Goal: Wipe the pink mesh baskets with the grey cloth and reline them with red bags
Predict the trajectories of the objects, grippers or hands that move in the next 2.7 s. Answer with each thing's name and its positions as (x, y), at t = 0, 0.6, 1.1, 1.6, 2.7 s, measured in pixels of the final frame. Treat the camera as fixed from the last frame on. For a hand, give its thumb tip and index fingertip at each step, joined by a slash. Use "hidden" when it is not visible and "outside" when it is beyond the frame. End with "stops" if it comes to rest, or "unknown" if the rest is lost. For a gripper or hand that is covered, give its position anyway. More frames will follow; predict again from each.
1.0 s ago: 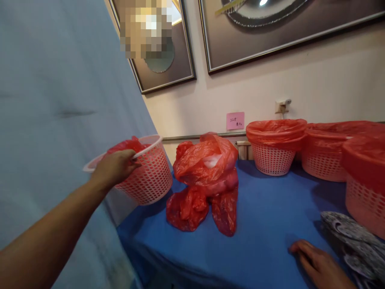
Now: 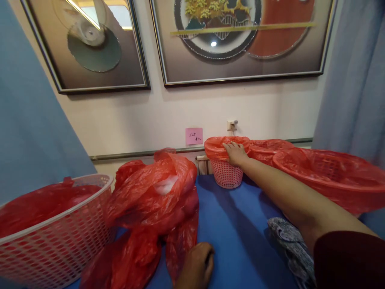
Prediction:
small pink mesh basket: (227, 156) (230, 151) (241, 106) (241, 241) (238, 239)
red plastic liner bag: (226, 147) (229, 140) (244, 80) (243, 226) (249, 224)
left hand: (213, 258)/(215, 263) (206, 254)/(207, 255) (207, 254)/(208, 254) unknown
right hand: (226, 158)/(223, 146) (230, 143)/(231, 141) (265, 101)/(264, 99) (282, 247)/(267, 244) (287, 195)/(275, 200)

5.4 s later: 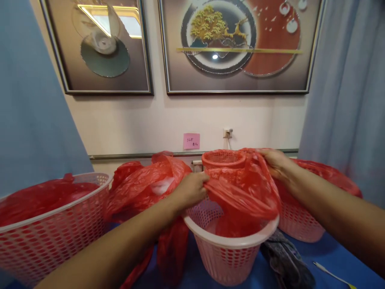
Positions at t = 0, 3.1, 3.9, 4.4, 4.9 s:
red plastic liner bag: (242, 193) hidden (139, 258) stops
red bag with white stuffing: (150, 183) (150, 183) (173, 177) (168, 150) (194, 173)
right hand: (248, 150)/(251, 149) (269, 274)/(273, 254) (266, 270)/(264, 250) (263, 266)/(264, 243) (263, 265)/(263, 244)

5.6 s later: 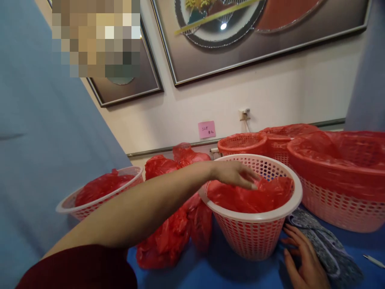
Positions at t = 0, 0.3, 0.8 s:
small pink mesh basket: (253, 210) (253, 210) (242, 208)
left hand: (248, 189)/(256, 183) (187, 175)/(185, 174) (201, 224)/(198, 206)
right hand: (286, 249)/(285, 229) (289, 250)/(291, 229) (277, 222)/(272, 198)

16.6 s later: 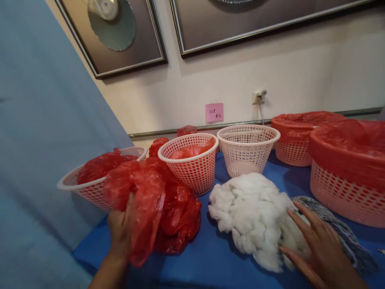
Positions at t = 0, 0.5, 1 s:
loose red plastic bag: hidden (230, 245) (233, 258)
right hand: (283, 243)/(287, 212) (243, 236)/(237, 211) (247, 272)/(239, 239)

